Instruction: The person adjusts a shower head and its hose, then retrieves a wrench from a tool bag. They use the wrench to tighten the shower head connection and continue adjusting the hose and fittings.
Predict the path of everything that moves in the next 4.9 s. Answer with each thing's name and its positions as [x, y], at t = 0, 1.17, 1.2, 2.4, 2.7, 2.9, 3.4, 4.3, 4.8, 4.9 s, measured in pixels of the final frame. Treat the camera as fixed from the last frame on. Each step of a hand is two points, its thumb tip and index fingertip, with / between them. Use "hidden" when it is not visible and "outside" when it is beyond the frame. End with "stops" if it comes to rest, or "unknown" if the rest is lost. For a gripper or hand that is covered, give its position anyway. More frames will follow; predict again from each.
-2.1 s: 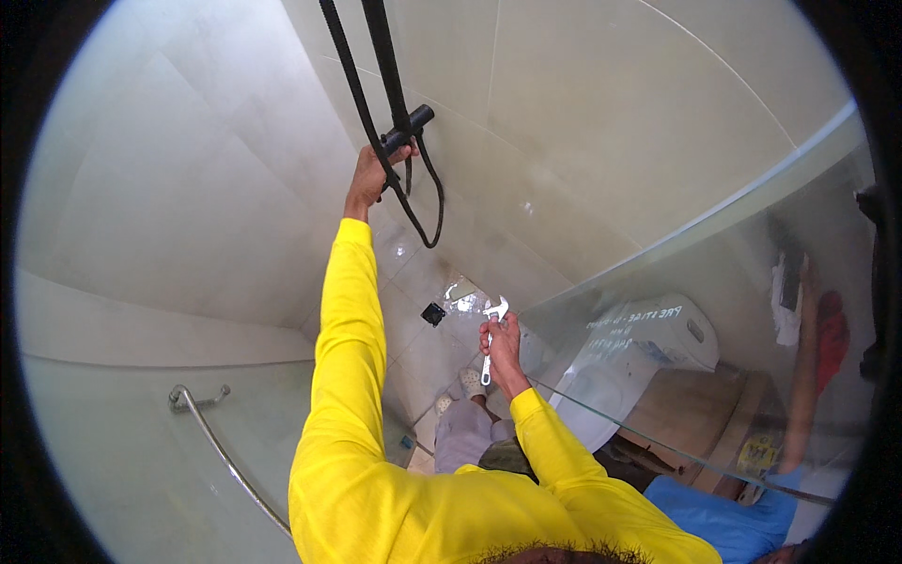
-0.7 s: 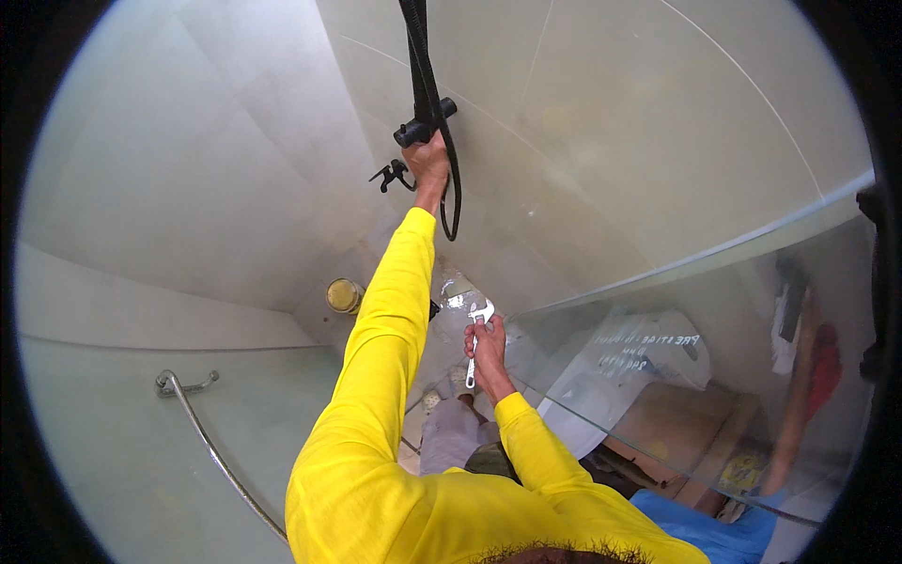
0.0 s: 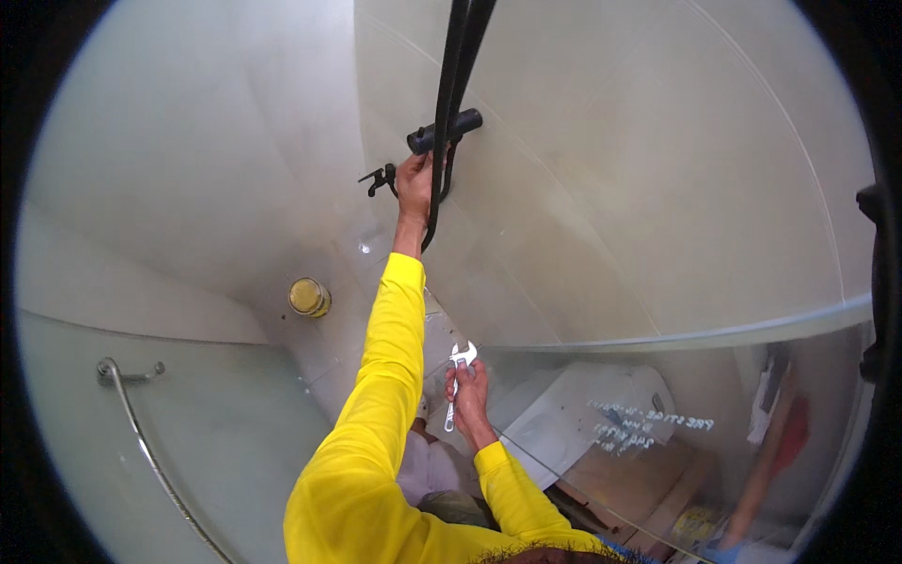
silver adjustable wrench: [457, 381] [446, 377] [446, 378] [443, 349] [445, 366] [440, 370] [447, 371] [442, 371] stops
short black hose: [396, 193] hidden hidden hidden [409, 227] [406, 226] [384, 224] [371, 228] [369, 249] [373, 251]
long black shower hose: [438, 162] [421, 185] [421, 185] [429, 195] [389, 200] stops
left hand: [440, 152]/[443, 152] [443, 151]/[445, 145] [442, 151]/[444, 145] [419, 156]/[429, 159] [403, 172]/[414, 174] [387, 175]/[399, 178] [353, 165]/[363, 164] [332, 193]/[335, 188] [328, 242]/[332, 240] [333, 247]/[336, 244]
right hand: [459, 363]/[460, 362] [450, 359]/[450, 358] [449, 359]/[449, 357] [446, 326]/[448, 329] [449, 342]/[451, 345] [445, 345]/[447, 348] [449, 349]/[451, 349] [442, 348]/[444, 349] [438, 351]/[440, 350] [434, 351]/[436, 350]

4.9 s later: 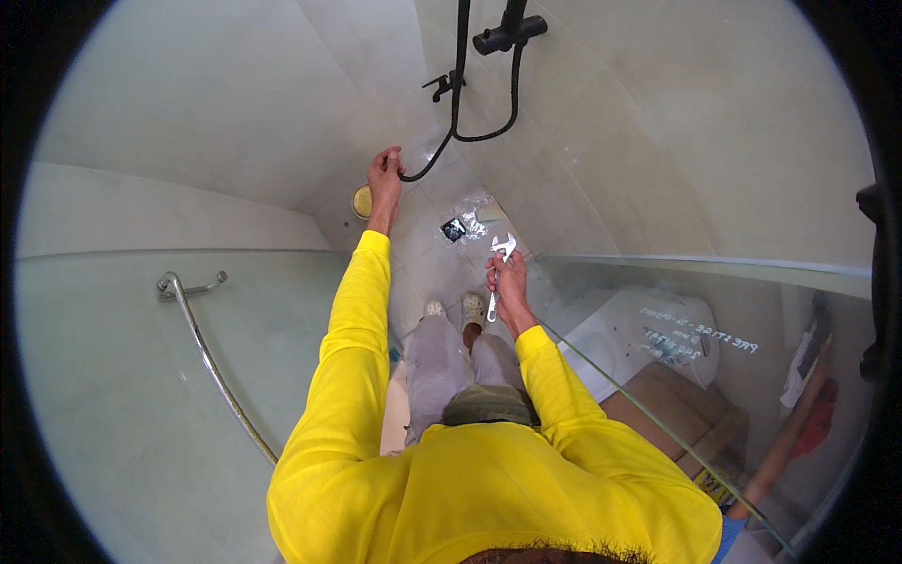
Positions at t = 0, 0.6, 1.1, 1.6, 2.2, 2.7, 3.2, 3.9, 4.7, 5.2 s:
silver adjustable wrench: [498, 274] [474, 225] [498, 219] [517, 218] [519, 216] [530, 195] [534, 188] [528, 185] [531, 179] [527, 173]
short black hose: [437, 155] [459, 147] [467, 150] [475, 147] [482, 145] [483, 137] [496, 152] [486, 142] stops
left hand: [396, 151]/[400, 149] [472, 198]/[465, 189] [437, 106]/[431, 106] [444, 80]/[444, 89] [435, 81]/[437, 90] [442, 137]/[439, 133] [477, 68]/[482, 55] [479, 73]/[478, 63] [503, 56]/[502, 54] [493, 85]/[495, 78]
right hand: [495, 253]/[497, 253] [467, 204]/[469, 210] [491, 200]/[485, 207] [506, 202]/[505, 200] [508, 198]/[506, 198] [527, 172]/[524, 170] [524, 164]/[526, 160] [522, 156]/[520, 153] [522, 154]/[519, 157] [517, 145]/[518, 148]

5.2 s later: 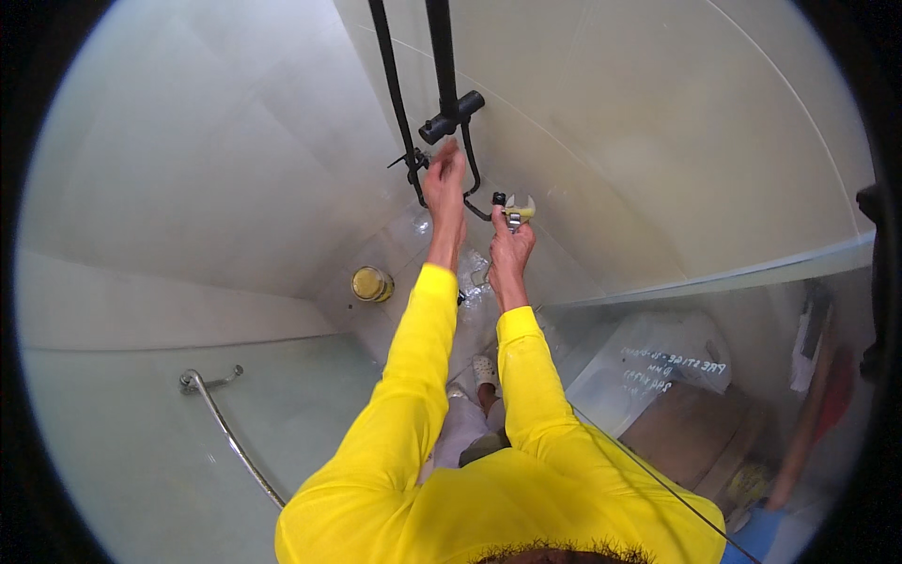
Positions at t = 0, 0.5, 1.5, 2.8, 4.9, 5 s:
silver adjustable wrench: [510, 233] [483, 208] [478, 143] [478, 149] [509, 234] [509, 238]
short black hose: [472, 209] [452, 226] [434, 210] [440, 208] [475, 215] [475, 215]
left hand: [463, 155]/[464, 147] [441, 193]/[447, 190] [408, 226]/[418, 225] [412, 220]/[423, 220] [472, 128]/[461, 118] [471, 123]/[458, 115]
right hand: [496, 209]/[498, 210] [468, 199]/[478, 196] [471, 127]/[467, 136] [466, 131]/[466, 139] [497, 205]/[497, 198] [498, 208]/[499, 202]

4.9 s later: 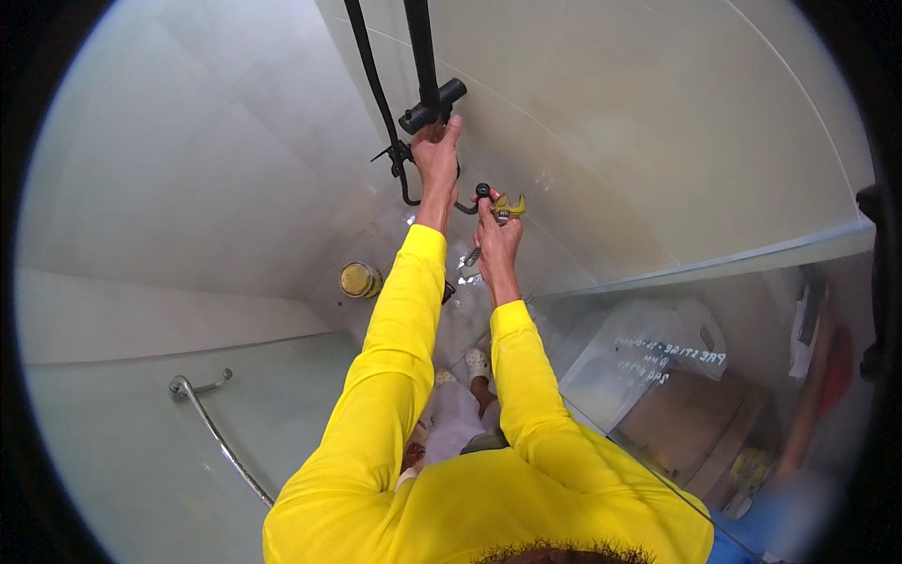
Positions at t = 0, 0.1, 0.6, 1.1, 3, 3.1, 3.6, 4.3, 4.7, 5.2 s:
short black hose: [461, 207] [460, 208] [452, 198] [460, 204] [455, 200] [455, 199] [454, 196] [432, 178] [454, 200] [457, 232]
long black shower hose: [396, 152] [389, 148] [398, 147] [393, 146] [403, 107] [403, 106] [400, 135] [418, 143] [415, 143] [419, 164]
left hand: [456, 119]/[444, 109] [455, 114]/[441, 107] [443, 110]/[448, 101] [442, 111]/[449, 103] [443, 110]/[450, 103] [444, 111]/[451, 105] [443, 153]/[439, 142] [468, 187]/[467, 157] [446, 183]/[445, 164] [459, 205]/[452, 185]
right hand: [483, 196]/[483, 190] [484, 199]/[485, 193] [490, 199]/[491, 192] [490, 197]/[489, 192] [492, 195]/[490, 187] [491, 196]/[491, 187] [488, 196]/[487, 189] [463, 187]/[469, 177] [470, 194]/[478, 184] [463, 201]/[465, 185]

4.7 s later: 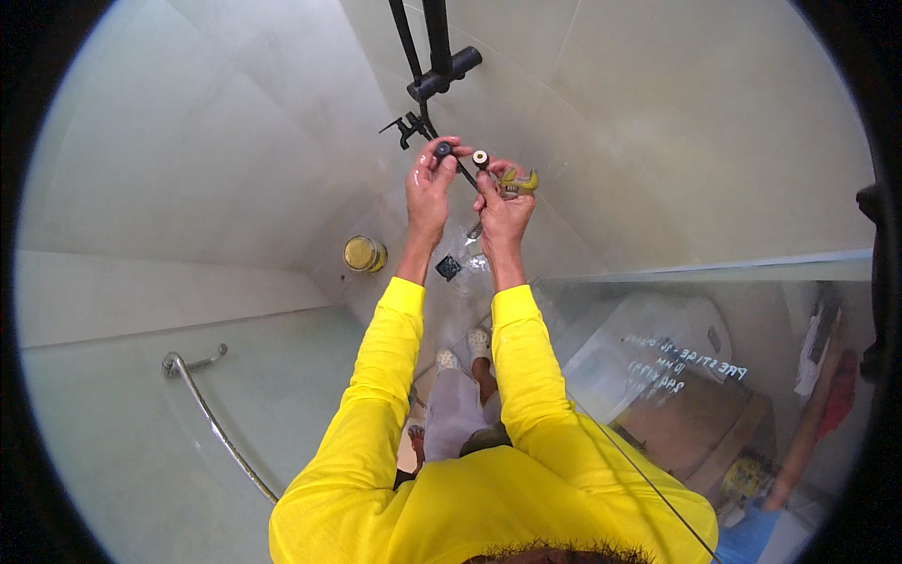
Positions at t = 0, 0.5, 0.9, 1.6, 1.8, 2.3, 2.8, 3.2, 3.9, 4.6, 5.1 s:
silver adjustable wrench: [502, 200] [497, 202] [493, 208] [492, 206] [492, 204] [493, 204] [489, 203] [486, 203] [474, 207] [480, 207] [470, 201]
short black hose: [464, 175] [465, 209] [461, 203] [460, 204] [461, 200] [461, 201] [444, 165] [439, 168] [445, 227] [440, 238] [442, 212]
long black shower hose: [424, 113] [428, 135] [426, 137] [428, 140] [425, 138] [426, 136] [426, 136] [426, 139] [420, 140] stops
left hand: [456, 157]/[456, 136] [469, 181]/[462, 158] [455, 168]/[458, 160] [455, 178]/[452, 163] [456, 181]/[453, 166] [449, 180]/[455, 169] [442, 184]/[447, 183] [443, 185]/[440, 183] [443, 181]/[440, 177] [443, 182]/[442, 172] [434, 173]/[430, 165]
right hand: [481, 170]/[491, 159] [473, 177]/[477, 160] [466, 187]/[468, 172] [466, 185]/[469, 169] [470, 189]/[470, 172] [468, 187]/[469, 174] [465, 188]/[460, 175] [462, 191]/[456, 176] [450, 194]/[452, 176] [453, 189]/[452, 176] [440, 189]/[448, 179]

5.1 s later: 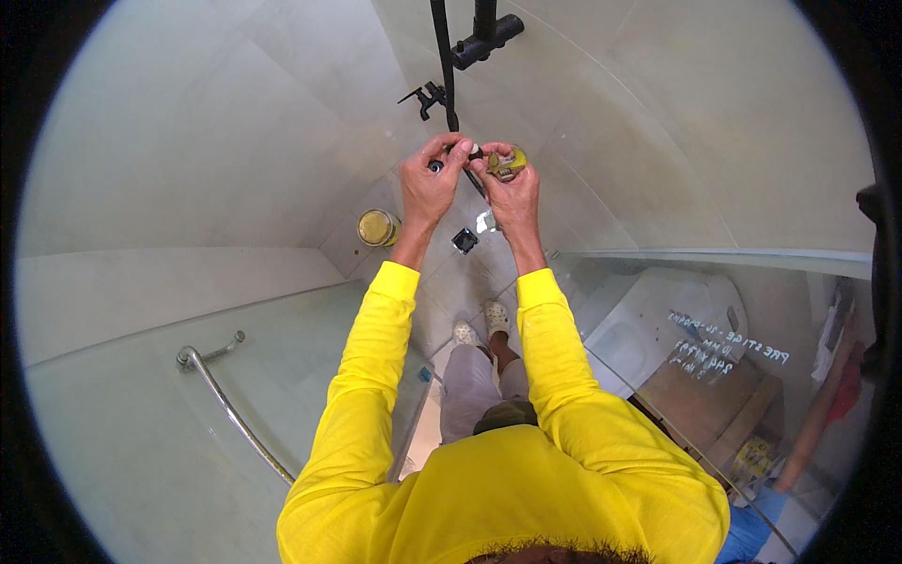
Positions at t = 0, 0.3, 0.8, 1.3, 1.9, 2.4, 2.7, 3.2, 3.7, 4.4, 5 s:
silver adjustable wrench: [505, 173] [510, 177] [511, 173] [500, 119] [506, 120] [550, 150] [544, 145] [533, 151] [523, 178] [539, 163] [520, 115]
short black hose: [476, 185] [479, 176] [476, 173] [459, 142] [459, 146] [463, 115] [466, 117] [462, 108] [456, 108] [480, 131] [470, 123]
long black shower hose: [451, 107] [450, 107] [445, 105] [448, 88] [420, 71] [445, 85] [447, 84] [456, 81] [445, 73] [435, 108] [417, 135]
left hand: [468, 144]/[463, 136] [471, 150]/[466, 147] [471, 150]/[464, 146] [452, 104]/[455, 96] [454, 105]/[456, 90] [507, 147]/[507, 128] [519, 155]/[522, 132] [513, 157]/[516, 130] [506, 148]/[503, 117] [425, 159]/[433, 158] [402, 160]/[402, 145]
right hand: [474, 161]/[480, 151] [479, 156]/[482, 145] [478, 157]/[479, 147] [479, 90]/[483, 81] [486, 89]/[492, 80] [537, 116]/[542, 105] [525, 114]/[524, 102] [515, 125]/[512, 113] [498, 159]/[496, 141] [518, 133]/[526, 121] [506, 83]/[510, 77]

